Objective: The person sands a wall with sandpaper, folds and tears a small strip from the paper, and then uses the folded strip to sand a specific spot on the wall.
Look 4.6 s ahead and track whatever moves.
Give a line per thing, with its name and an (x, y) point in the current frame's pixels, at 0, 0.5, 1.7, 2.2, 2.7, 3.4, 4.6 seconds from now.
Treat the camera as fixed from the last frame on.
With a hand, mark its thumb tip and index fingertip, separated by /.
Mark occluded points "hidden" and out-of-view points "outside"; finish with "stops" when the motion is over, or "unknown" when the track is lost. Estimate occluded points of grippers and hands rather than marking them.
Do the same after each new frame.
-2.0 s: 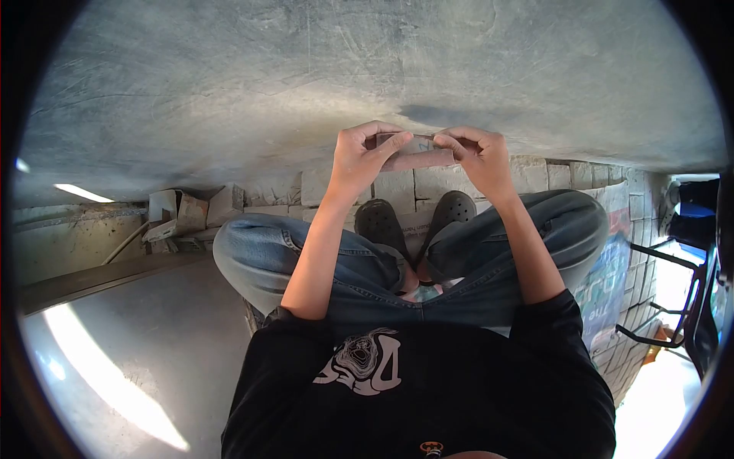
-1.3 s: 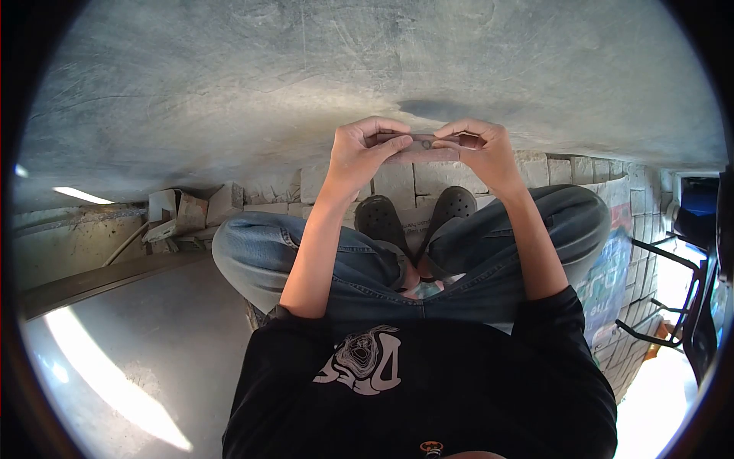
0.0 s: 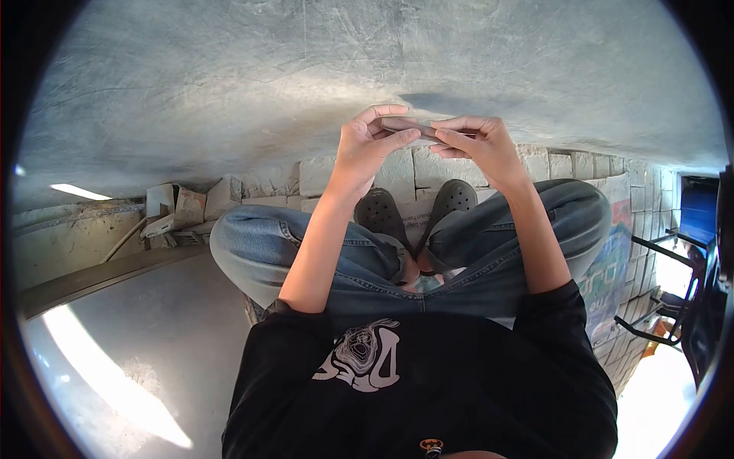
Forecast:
folded reddish-brown sandpaper: (423, 131) (427, 126) (429, 144) (432, 142) (433, 144) (435, 141) (432, 133)
left hand: (413, 134)/(408, 113) (416, 125)/(414, 126) (435, 163)/(426, 112) (425, 120)/(419, 126) (423, 121)/(420, 125) (426, 126)/(421, 115) (422, 128)/(411, 107)

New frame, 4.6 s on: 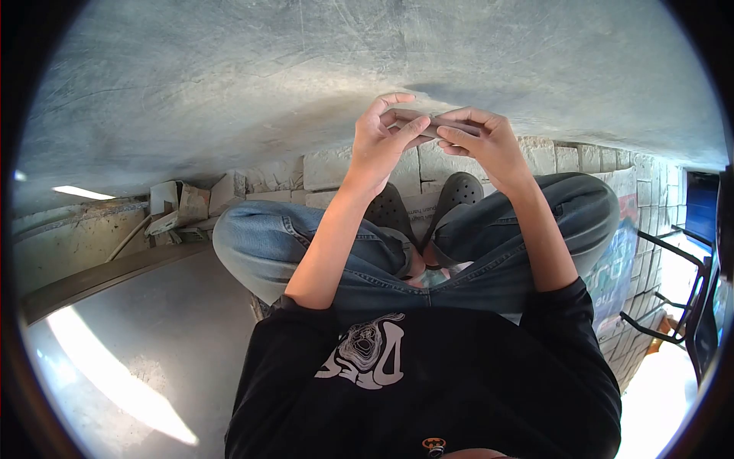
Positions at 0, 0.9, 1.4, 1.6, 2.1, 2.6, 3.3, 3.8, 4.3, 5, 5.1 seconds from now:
folded reddish-brown sandpaper: (436, 125) (434, 121) (419, 115) (425, 113) (374, 93) (365, 94) (324, 79) (367, 91) (347, 71) (369, 77) (379, 105)
left hand: (425, 121)/(414, 99) (434, 117)/(437, 143) (417, 107)/(412, 137) (424, 110)/(424, 138) (376, 88)/(388, 105) (370, 90)/(378, 100) (338, 74)/(349, 91) (374, 88)/(378, 102) (366, 79)/(366, 95) (381, 83)/(379, 95) (385, 106)/(377, 114)
right hand: (445, 127)/(438, 121) (444, 129)/(439, 118) (446, 116)/(440, 114) (451, 114)/(442, 121) (447, 113)/(437, 121) (433, 137)/(430, 139) (431, 136)/(427, 137) (430, 140)/(425, 140) (433, 144)/(431, 141) stops

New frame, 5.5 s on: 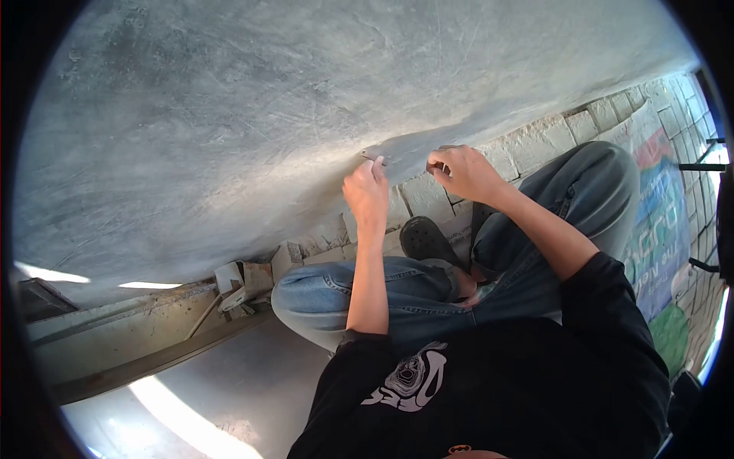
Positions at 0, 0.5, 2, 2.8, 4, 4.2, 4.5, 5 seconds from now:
folded reddish-brown sandpaper: (374, 157) (349, 147) (339, 150) (352, 156) (344, 161) (344, 162) (322, 157) (312, 161)
left hand: (374, 160)/(373, 169) (358, 148)/(363, 154) (336, 152)/(347, 152) (350, 155)/(362, 155) (322, 168)/(339, 166) (323, 172)/(338, 172) (302, 167)/(317, 163) (294, 169)/(309, 167)
right hand: (436, 172)/(436, 170) (432, 177)/(433, 176) (438, 183)/(438, 180) (441, 184)/(441, 183) (365, 151)/(368, 159) (366, 151)/(369, 157) (346, 147)/(349, 151) (334, 146)/(336, 149)

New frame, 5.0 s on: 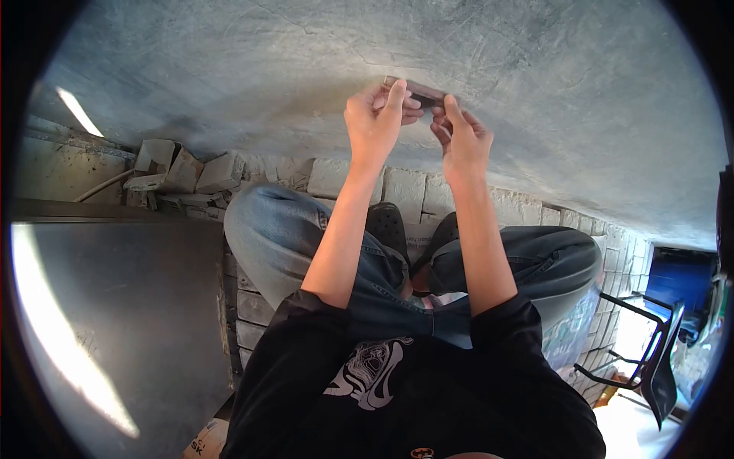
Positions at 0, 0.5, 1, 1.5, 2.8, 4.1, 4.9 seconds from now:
folded reddish-brown sandpaper: (419, 92) (416, 100) (412, 105) (411, 105) (420, 104) (418, 106) (437, 120)
left hand: (402, 83)/(410, 94) (402, 92)/(408, 102) (405, 97)/(402, 103) (406, 97)/(398, 106) (395, 103)/(410, 112) (408, 102)/(409, 108) (432, 110)/(432, 123)
right hand: (449, 98)/(441, 102) (443, 106)/(438, 108) (436, 116)/(429, 118) (431, 117)/(423, 118) (442, 99)/(434, 113) (445, 116)/(433, 120) (456, 130)/(447, 127)

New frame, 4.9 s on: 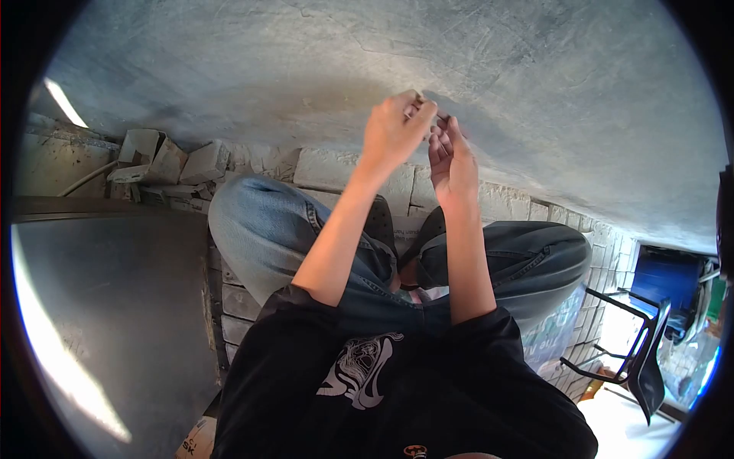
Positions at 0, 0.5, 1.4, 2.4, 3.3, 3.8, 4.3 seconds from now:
folded reddish-brown sandpaper: (434, 111) (403, 98) (419, 97) (462, 147) (457, 150) (440, 144) (437, 145)
left hand: (429, 101)/(428, 114) (341, 59)/(354, 68) (339, 58)/(349, 66) (457, 153)/(466, 139) (444, 152)/(439, 144) (429, 148)/(423, 140) (423, 148)/(418, 138)
right hand: (453, 122)/(442, 119) (416, 100)/(408, 103) (438, 96)/(430, 101) (470, 145)/(455, 150) (481, 159)/(467, 159) (510, 208)/(506, 203) (617, 287)/(609, 285)

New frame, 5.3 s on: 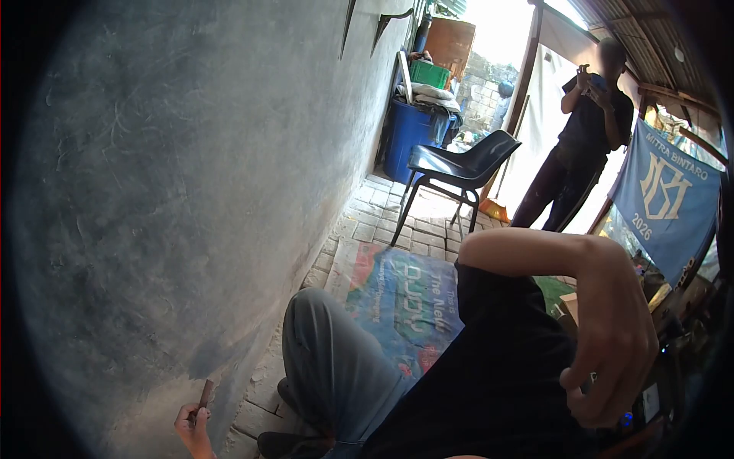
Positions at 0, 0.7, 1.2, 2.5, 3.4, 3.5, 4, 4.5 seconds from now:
folded reddish-brown sandpaper: (203, 400) (206, 405) (207, 405) (187, 394) (162, 401) (174, 396) (181, 389) (180, 388)
left hand: (199, 410)/(200, 410) (206, 412)/(205, 411) (211, 413)/(208, 412) (182, 396)/(184, 397) (159, 401)/(161, 406) (168, 400)/(169, 403) (174, 391)/(176, 396) (172, 393)/(173, 398)
right hand: (619, 396)/(595, 398) (589, 375)/(581, 393) (570, 316)/(553, 314) (198, 394)/(191, 392) (273, 391)/(258, 383) (272, 393)/(258, 385) (273, 397)/(258, 390) (272, 403)/(261, 395)

